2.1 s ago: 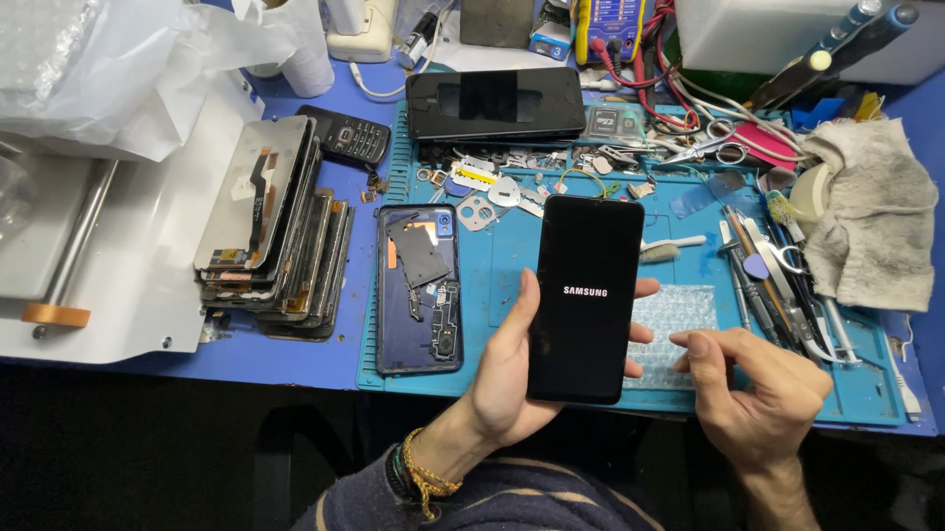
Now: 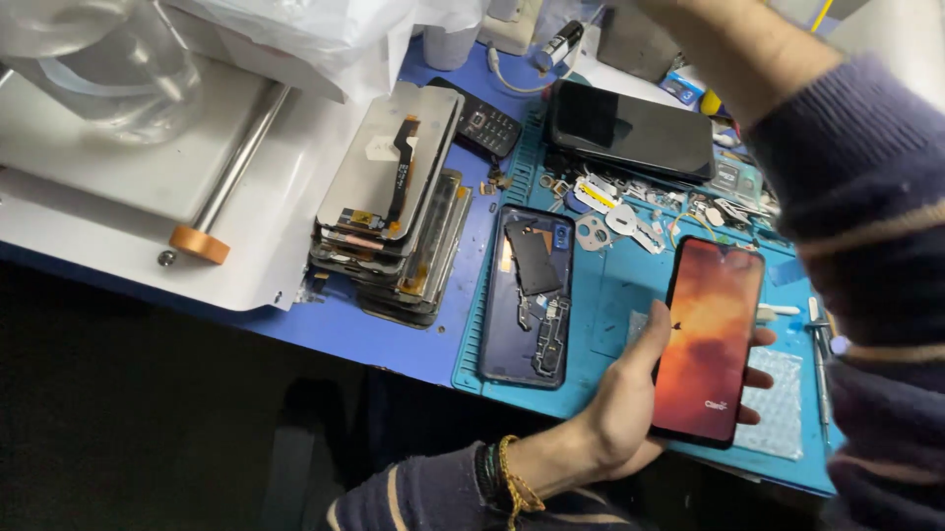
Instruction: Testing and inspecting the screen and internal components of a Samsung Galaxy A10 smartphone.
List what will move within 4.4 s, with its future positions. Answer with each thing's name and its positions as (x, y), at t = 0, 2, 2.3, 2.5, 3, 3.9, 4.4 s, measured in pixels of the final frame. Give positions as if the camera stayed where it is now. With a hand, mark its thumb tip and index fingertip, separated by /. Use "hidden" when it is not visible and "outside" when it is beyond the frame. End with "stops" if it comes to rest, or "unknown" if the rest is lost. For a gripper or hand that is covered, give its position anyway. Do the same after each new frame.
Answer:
black Samsung Galaxy smartphone: (706, 342) (756, 333) (757, 339) (760, 347) (752, 371) (730, 365) (737, 372)
left hand: (656, 297)/(752, 319) (687, 290)/(788, 321) (690, 296)/(798, 327) (692, 301)/(797, 329) (698, 325)/(794, 340) (682, 328)/(764, 348) (682, 338)/(759, 361)

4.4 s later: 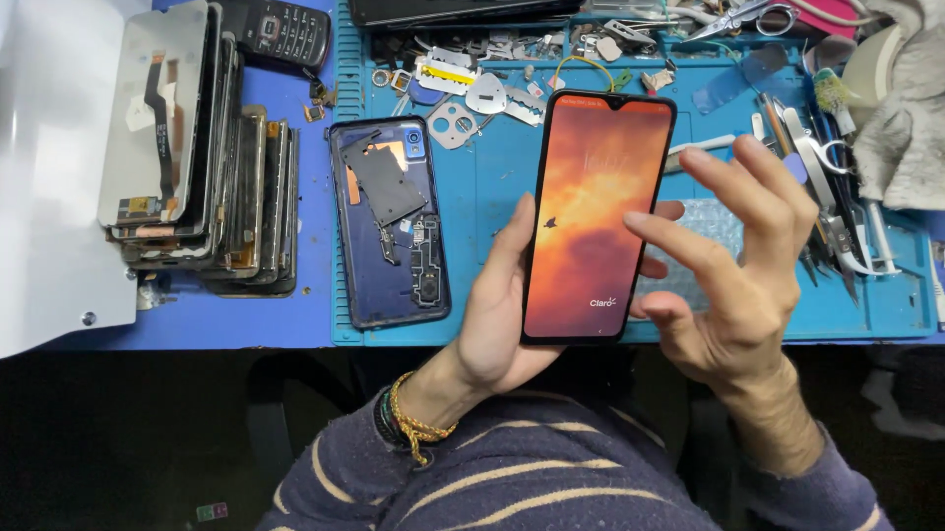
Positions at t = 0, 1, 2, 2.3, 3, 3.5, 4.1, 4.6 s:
black Samsung Galaxy smartphone: (598, 217) (586, 217) (570, 211) (572, 209) (578, 222) stops
left hand: (525, 197)/(628, 195) (510, 192)/(622, 187) (489, 189)/(599, 196) (492, 189)/(601, 196) (501, 194)/(610, 181) (501, 194)/(619, 189) (498, 189)/(618, 202) (503, 192)/(621, 187)
right hand: (628, 301)/(635, 214) (671, 233)/(696, 217) (593, 382)/(599, 329) (594, 382)/(598, 326) (624, 252)/(669, 157) (647, 237)/(690, 162) (583, 358)/(593, 280) (627, 288)/(663, 242)

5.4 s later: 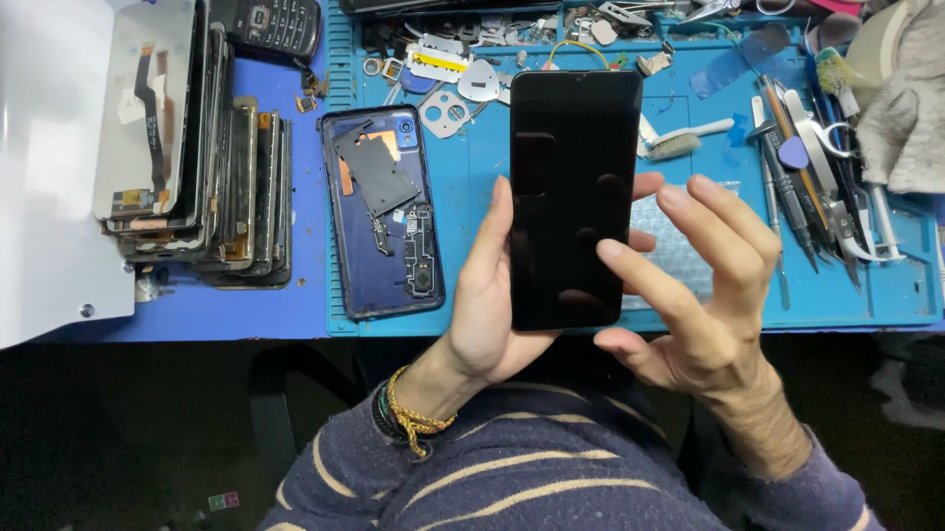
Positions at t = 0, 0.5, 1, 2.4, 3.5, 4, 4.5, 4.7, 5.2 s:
black Samsung Galaxy smartphone: (573, 201) (573, 202) (580, 215) (595, 231) (595, 237) (593, 237) (593, 229) (596, 225) (604, 223)
left hand: (496, 177)/(618, 174) (493, 176)/(619, 166) (498, 183)/(641, 194) (513, 180)/(660, 217) (508, 184)/(657, 221) (508, 182)/(658, 219) (510, 180)/(652, 215) (509, 179)/(652, 213) (525, 198)/(645, 199)
right hand: (582, 329)/(599, 245) (610, 319)/(644, 237) (695, 204)/(681, 205) (679, 206)/(652, 228) (688, 208)/(658, 231) (686, 210)/(651, 221) (691, 206)/(661, 226) (691, 203)/(661, 211) (672, 201)/(723, 137)

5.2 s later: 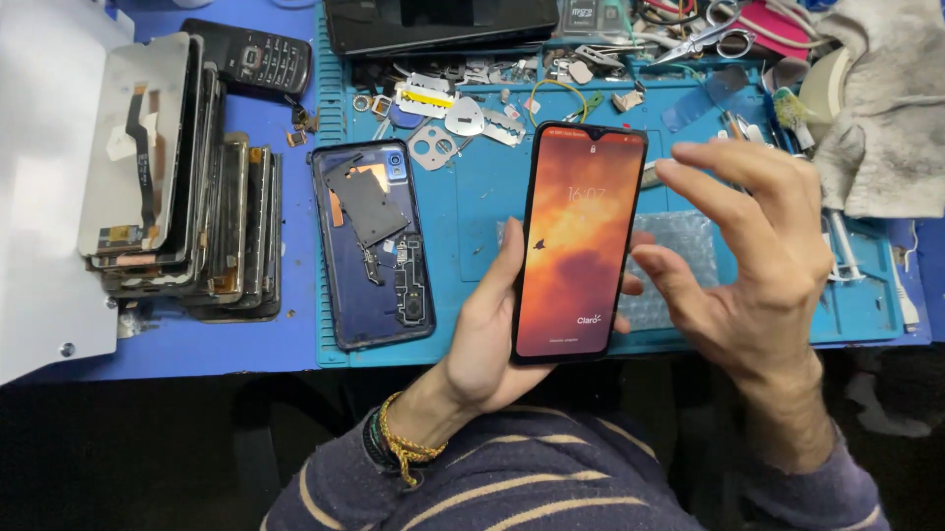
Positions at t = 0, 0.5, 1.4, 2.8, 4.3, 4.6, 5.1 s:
left hand: (506, 222)/(615, 221) (502, 225)/(610, 222) (499, 227)/(608, 217) (505, 231)/(595, 249) (495, 225)/(602, 210) (498, 223)/(602, 208) (499, 220)/(599, 237)
right hand: (638, 222)/(678, 166) (597, 254)/(620, 156) (595, 270)/(613, 171) (544, 309)/(555, 216) (569, 323)/(571, 239) (545, 341)/(545, 254) (555, 379)/(549, 301)

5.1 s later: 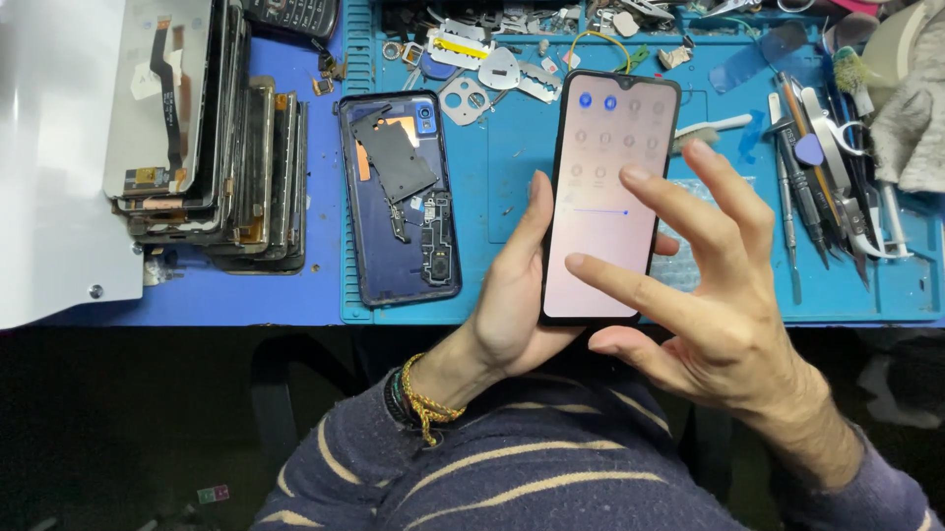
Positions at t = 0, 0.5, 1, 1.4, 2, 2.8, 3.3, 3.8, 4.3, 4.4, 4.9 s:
black Samsung Galaxy smartphone: (610, 198) (604, 201) (600, 197) (599, 195) (596, 194) (591, 190) stops
left hand: (530, 175)/(636, 198) (527, 175)/(632, 190) (522, 171)/(639, 172) (520, 169)/(639, 178) (509, 174)/(634, 180) (509, 168)/(626, 169) (509, 168)/(628, 173) (506, 169)/(623, 167) (508, 169)/(616, 176) (510, 169)/(617, 177) (509, 177)/(627, 185)
right hand: (583, 347)/(581, 265) (635, 303)/(639, 234) (640, 326)/(645, 257) (629, 331)/(633, 263) (570, 364)/(560, 277) (588, 374)/(583, 297) (627, 378)/(625, 306) (648, 364)/(658, 311) (599, 363)/(604, 296) (596, 365)/(599, 298) (565, 379)/(564, 300)

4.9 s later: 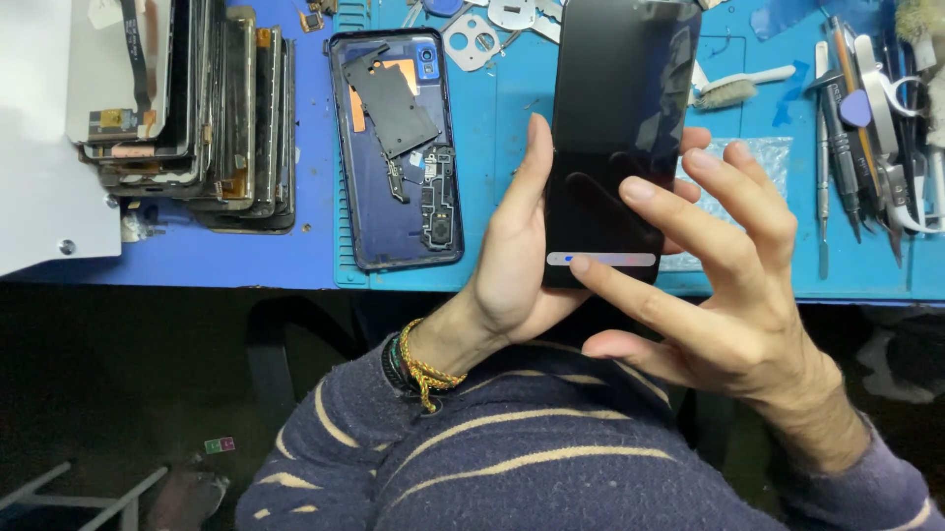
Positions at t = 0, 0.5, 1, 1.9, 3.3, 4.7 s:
right hand: (579, 352)/(583, 267) (619, 350)/(623, 268) (646, 347)/(662, 259) (605, 349)/(609, 267) (649, 273)/(669, 170) (647, 323)/(660, 271)

